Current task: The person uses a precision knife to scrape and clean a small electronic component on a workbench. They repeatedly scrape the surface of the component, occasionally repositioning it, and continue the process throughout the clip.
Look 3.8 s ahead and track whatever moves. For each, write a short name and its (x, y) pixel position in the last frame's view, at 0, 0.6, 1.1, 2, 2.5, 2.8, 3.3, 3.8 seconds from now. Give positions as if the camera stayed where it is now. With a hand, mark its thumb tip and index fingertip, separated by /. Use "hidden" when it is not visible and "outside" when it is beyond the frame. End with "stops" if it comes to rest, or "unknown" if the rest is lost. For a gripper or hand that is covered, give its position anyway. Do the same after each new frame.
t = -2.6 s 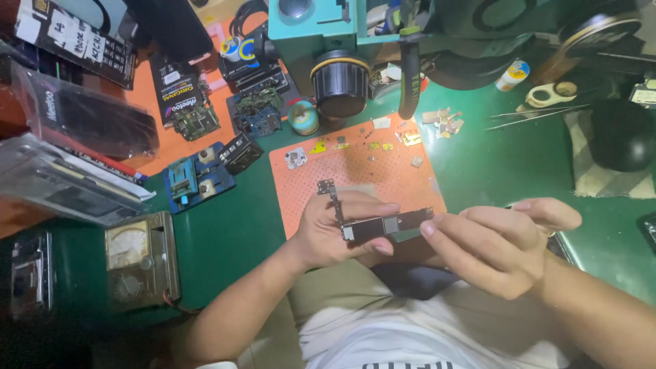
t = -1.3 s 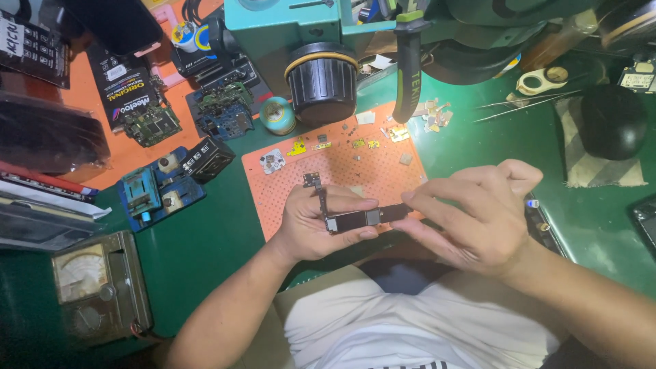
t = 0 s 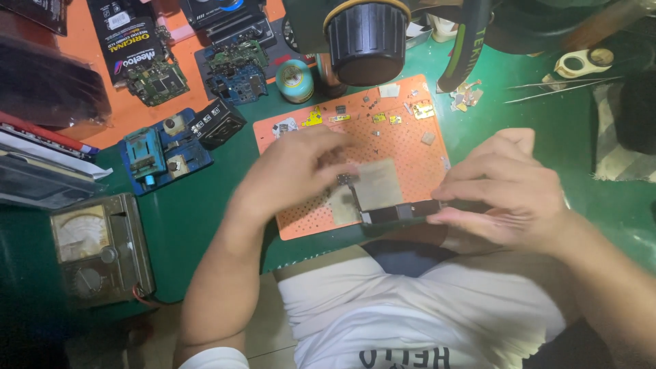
black phone logic board: (395, 213) (364, 202) (372, 201) (381, 203) (380, 201) (377, 200) (382, 194) (382, 194)
left hand: (356, 170)/(349, 147) (379, 221)/(379, 198) (378, 210)/(379, 198) (377, 208)/(376, 206) (378, 206)/(375, 204) (375, 206)/(371, 205) (376, 203)/(372, 197) (372, 204)/(370, 197)
right hand: (427, 218)/(437, 197) (575, 73)/outside outside (590, 145)/outside (625, 112)/outside (585, 133)/(582, 126) outside outside

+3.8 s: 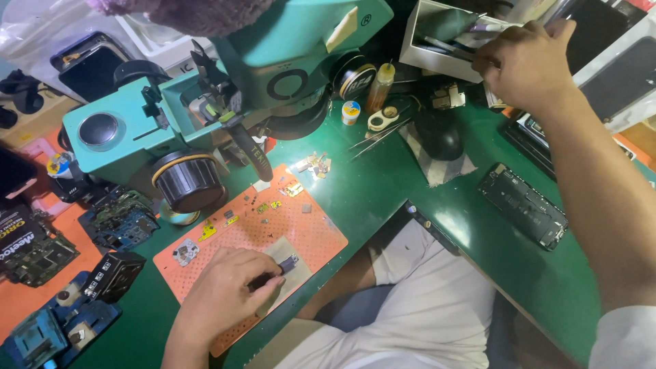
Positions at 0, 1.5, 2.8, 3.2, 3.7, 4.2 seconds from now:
silver precision knife: (466, 54) (341, 258) (340, 269) (340, 275) (428, 196) (437, 190)
left hand: (278, 282)/(275, 277) (258, 269)/(235, 218) (281, 279)/(241, 222) (283, 277)/(250, 236) (325, 197)/(319, 200) (322, 173)/(319, 191)
right hand: (491, 60)/(482, 67) (368, 255)/(366, 253) (364, 270)/(356, 261) (366, 279)/(352, 270) (438, 211)/(433, 196) (445, 199)/(438, 192)

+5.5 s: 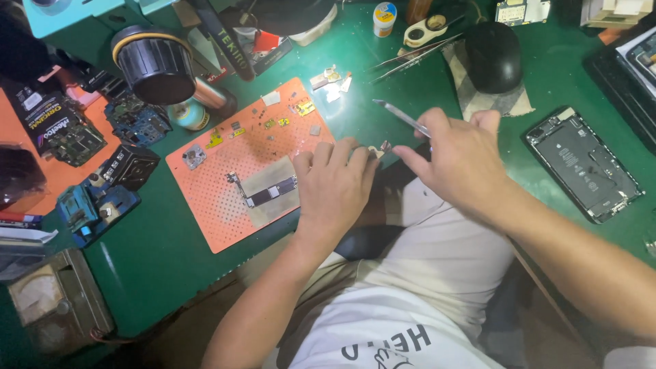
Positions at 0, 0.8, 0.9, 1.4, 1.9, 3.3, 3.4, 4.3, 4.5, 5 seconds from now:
silver precision knife: (418, 126) (427, 171) (430, 162) (415, 181) (412, 188) (420, 190) (420, 190) (415, 187) (416, 189) (414, 181)
small flat grey and tan piece: (382, 150) (367, 152) (368, 151) (375, 148) (372, 146) (383, 145) stops
left hand: (372, 158)/(363, 153) (361, 161)/(363, 169) (356, 167)/(364, 178) (357, 170)/(373, 159) (356, 171)/(370, 156) (367, 163)/(380, 155) stops
right hand: (400, 150)/(423, 134) (435, 187)/(422, 154) (438, 176)/(428, 146) (418, 200)/(395, 166) (415, 203)/(391, 166) (418, 197)/(397, 164) (420, 201)/(398, 166) (430, 200)/(398, 165) (431, 202)/(398, 166) (426, 189)/(406, 165)

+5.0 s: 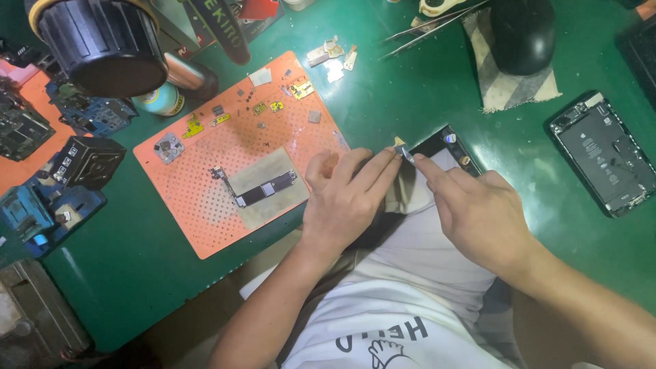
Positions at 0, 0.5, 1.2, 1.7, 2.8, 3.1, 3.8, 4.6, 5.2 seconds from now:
right hand: (441, 187)/(419, 160) (429, 189)/(406, 153) (429, 187)/(407, 151) (433, 185)/(410, 150) (432, 193)/(408, 154) (428, 195)/(407, 155) (438, 199)/(412, 158) (430, 190)/(413, 153) (430, 191)/(409, 154)

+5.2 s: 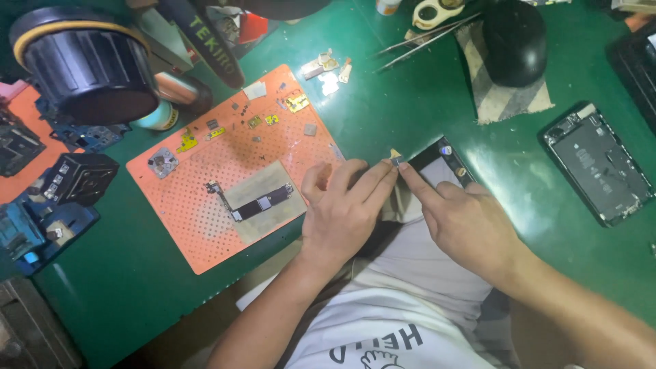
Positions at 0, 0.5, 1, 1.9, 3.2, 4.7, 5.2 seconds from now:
right hand: (426, 203)/(404, 166) (429, 199)/(402, 160) (440, 196)/(426, 156) (423, 192)/(404, 171) (417, 194)/(406, 179) (417, 198)/(397, 173) (416, 201)/(404, 180)

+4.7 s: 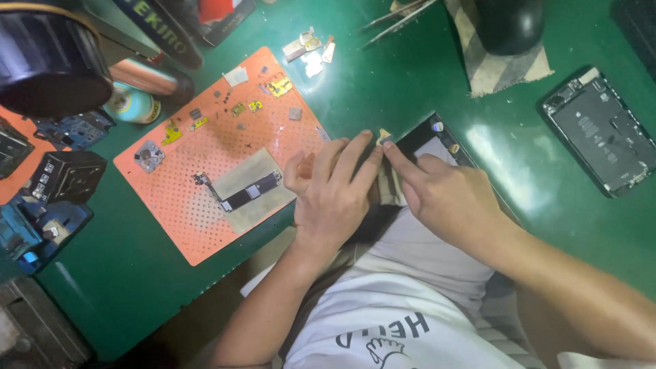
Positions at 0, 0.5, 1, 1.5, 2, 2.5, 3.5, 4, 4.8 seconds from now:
black phone logic board: (247, 194) (247, 194) (247, 194) (247, 194) (247, 194) (247, 194) (250, 195) (260, 193) (265, 194)
silver precision knife: (415, 171) (415, 173) (419, 171) (455, 141) (440, 190) (424, 206) (445, 243) (358, 209) (344, 200)
small flat grey and tan piece: (385, 137) (384, 137) (385, 137) (369, 95) stops
left hand: (367, 157)/(380, 151) (362, 158)/(380, 151) (358, 160)/(383, 151) (403, 152)/(367, 116) (413, 181)/(376, 98) (381, 195)/(354, 115) (216, 218)/(227, 207) (240, 205)/(228, 197) (236, 202)/(229, 201)
right hand: (410, 176)/(388, 151) (408, 179)/(395, 158) (410, 178)/(394, 156) (454, 146)/(444, 104) (433, 195)/(423, 175) (438, 223)/(421, 194) (423, 234)/(419, 206) (348, 217)/(327, 192) (333, 208)/(318, 186)

